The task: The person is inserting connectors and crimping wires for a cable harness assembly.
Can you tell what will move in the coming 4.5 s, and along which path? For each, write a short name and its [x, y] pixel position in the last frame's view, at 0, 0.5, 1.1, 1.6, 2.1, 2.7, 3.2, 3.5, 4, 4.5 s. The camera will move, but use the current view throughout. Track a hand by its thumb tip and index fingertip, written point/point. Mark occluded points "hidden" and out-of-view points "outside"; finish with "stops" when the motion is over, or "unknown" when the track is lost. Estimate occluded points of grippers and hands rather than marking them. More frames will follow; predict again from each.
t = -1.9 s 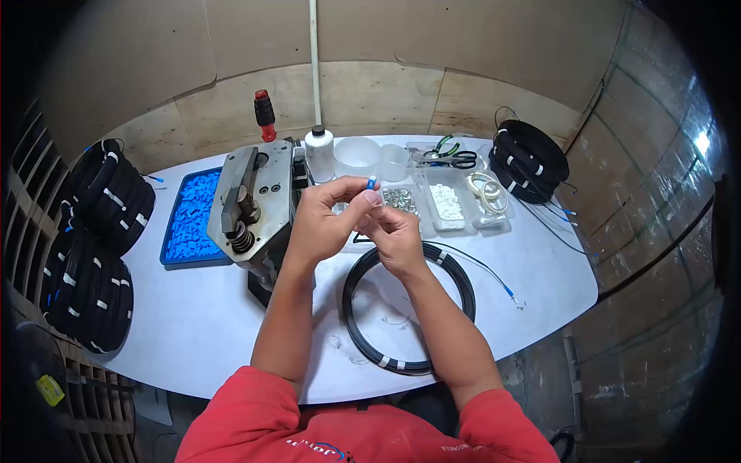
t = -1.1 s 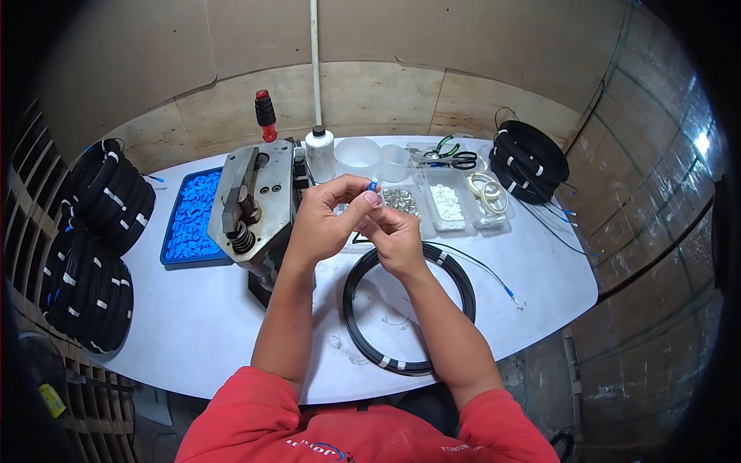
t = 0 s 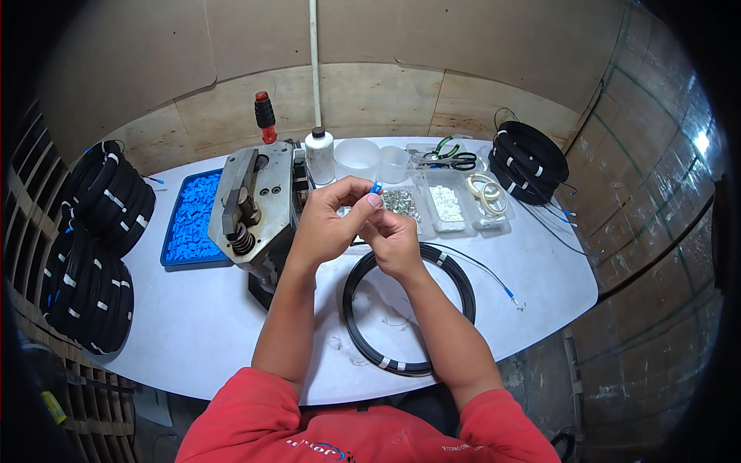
blue connector with housing: [375, 190] [375, 191] [371, 188] [366, 185] [375, 185] [371, 186] [374, 186] [374, 185] [367, 191] [360, 193]
small white dust cap: hidden hidden hidden hidden hidden hidden [350, 212] [360, 193] [356, 176] [356, 177]
left hand: [375, 201]/[376, 194] [374, 202]/[375, 198] [373, 197]/[372, 195] [368, 191]/[367, 193] [364, 225]/[358, 224] [360, 230]/[357, 231] [357, 220]/[352, 211] [361, 194]/[354, 192] [348, 176]/[343, 168] [346, 178]/[340, 163]

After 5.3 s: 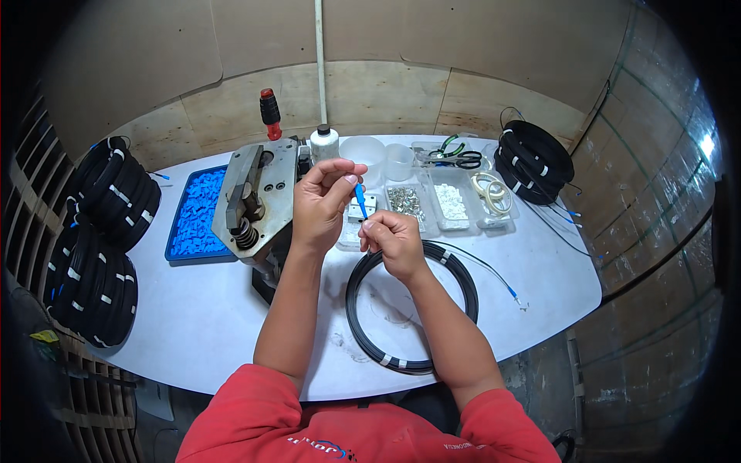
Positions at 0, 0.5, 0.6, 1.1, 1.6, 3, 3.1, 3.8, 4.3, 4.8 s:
blue connector with housing: [359, 193] [361, 191] [361, 190] [368, 182] [369, 183] [372, 181] stops
small white dust cap: [358, 179] [360, 178] [360, 177] [368, 172] [369, 174] [372, 168] stops
left hand: [351, 177]/[349, 163] [353, 175]/[352, 163] [354, 175]/[353, 163] [369, 189]/[365, 160] [370, 192]/[367, 166] [366, 182]/[365, 165] [366, 184]/[366, 165] [366, 186]/[366, 169] [368, 186]/[365, 166] [372, 186]/[363, 170]

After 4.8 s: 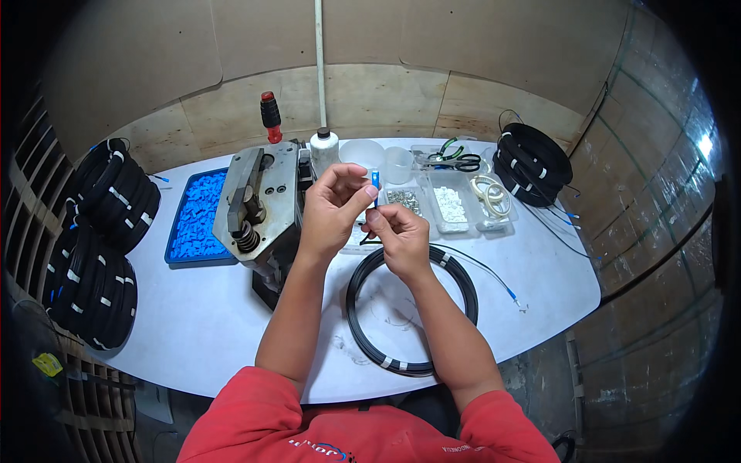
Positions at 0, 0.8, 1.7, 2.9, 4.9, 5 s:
coiled black cable with white tape: [412, 310] [412, 310] [412, 310] [412, 303] [444, 303] [448, 299]
blue connector with housing: [375, 182] [373, 181] [378, 184] [383, 328] stops
left hand: [373, 189]/[364, 173] [369, 188]/[365, 173] [361, 178]/[362, 169] [372, 268]/[363, 253] [394, 241]/[400, 216] [400, 239]/[410, 214]
right hand: [369, 214]/[366, 217] [368, 215]/[365, 218] [362, 217]/[363, 219] [378, 331]/[374, 320] [491, 254]/[503, 220] [496, 256]/[501, 227]

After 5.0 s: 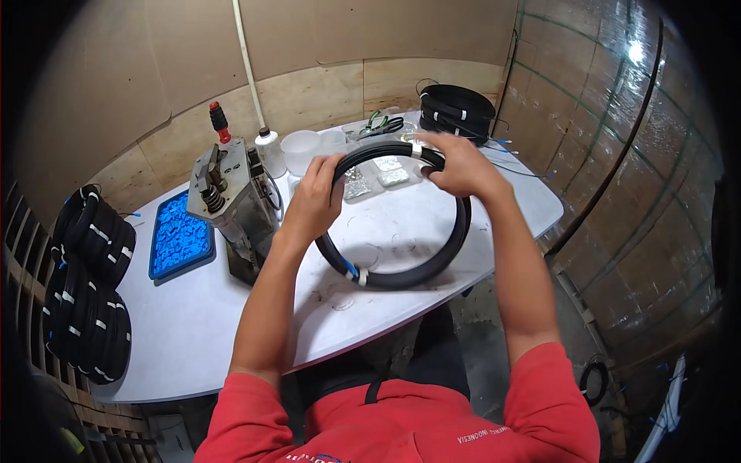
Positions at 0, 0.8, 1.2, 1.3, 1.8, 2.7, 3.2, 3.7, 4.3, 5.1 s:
coiled black cable with white tape: [391, 215] [389, 194] [403, 192] [394, 189] [393, 193] [387, 205] [398, 246] stops
blue connector with housing: [351, 270] [337, 224] hidden hidden hidden [443, 233] [447, 244] [450, 253] stops
blue connector with metal tip: hidden hidden hidden [379, 348] [311, 263] [308, 303] [317, 319] [324, 332] stops
left hand: [337, 183]/[337, 158] [357, 154]/[345, 145] [425, 172]/[403, 158] [408, 166]/[396, 157] [387, 160]/[380, 155] [348, 163]/[333, 165] [349, 225]/[344, 213] [354, 216]/[350, 214] [358, 214]/[347, 213] [358, 214]/[349, 208]
right hand: [424, 174]/[419, 149] [420, 193]/[418, 175] [388, 217]/[423, 166] [377, 246]/[401, 177] [425, 170]/[420, 141] [438, 198]/[443, 193] [444, 230]/[449, 218] [424, 210]/[436, 206] [418, 207]/[428, 203] [408, 207]/[406, 191]

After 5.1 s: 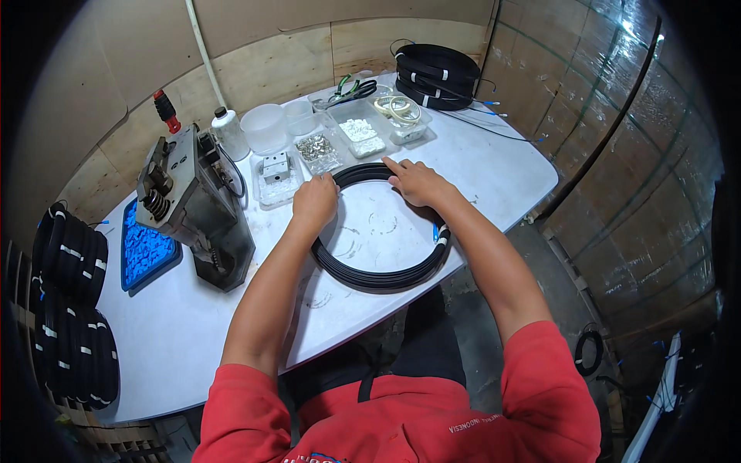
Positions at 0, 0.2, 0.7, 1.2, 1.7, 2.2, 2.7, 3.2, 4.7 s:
coiled black cable with white tape: [379, 226] [382, 226] [381, 225] [381, 225] [379, 227] [380, 226] [380, 225] [380, 225] [413, 221]
blue connector with metal tip: [309, 322] [309, 322] [310, 321] [299, 315] [290, 316] hidden hidden hidden [344, 295]
left hand: [335, 191]/[325, 184] [336, 194]/[325, 184] [331, 193]/[325, 191] [333, 191]/[326, 189] [331, 190]/[322, 187] [331, 189]/[322, 186] [332, 189]/[325, 187] [332, 188]/[325, 185] [359, 188]/[345, 197]
right hand: [392, 179]/[388, 161] [386, 168]/[390, 165] [386, 169]/[392, 167] [387, 170]/[387, 164] [385, 171]/[387, 168] [385, 170]/[390, 169] [363, 174]/[362, 164] [419, 189]/[411, 169] [383, 173]/[382, 163]

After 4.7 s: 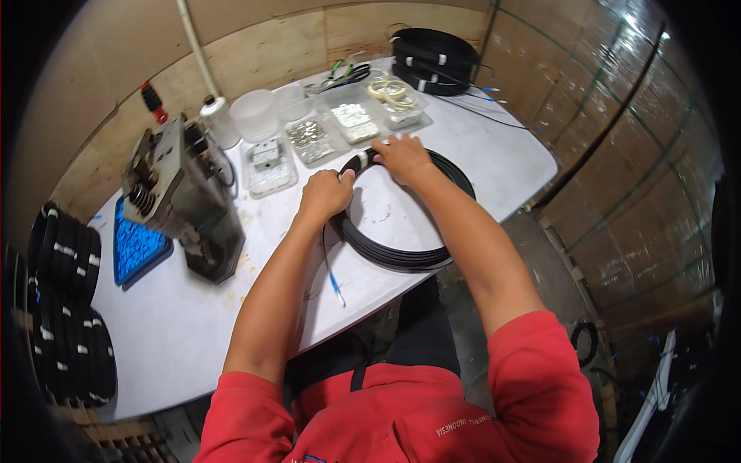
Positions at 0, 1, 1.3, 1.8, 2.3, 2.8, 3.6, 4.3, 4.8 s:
coiled black cable with white tape: [405, 208] [383, 208] [368, 214] [358, 215] stops
blue connector with metal tip: [335, 285] [253, 239] [231, 249] [228, 256] [226, 250] stops
left hand: [348, 174]/[335, 184] [250, 249]/[249, 244] [224, 257]/[223, 253] [220, 268]/[220, 265] [206, 268]/[208, 260] stops
right hand: [373, 159]/[373, 148] [281, 219]/[281, 217] [265, 230]/[262, 225] [233, 257]/[233, 246] [243, 245]/[229, 243] stops

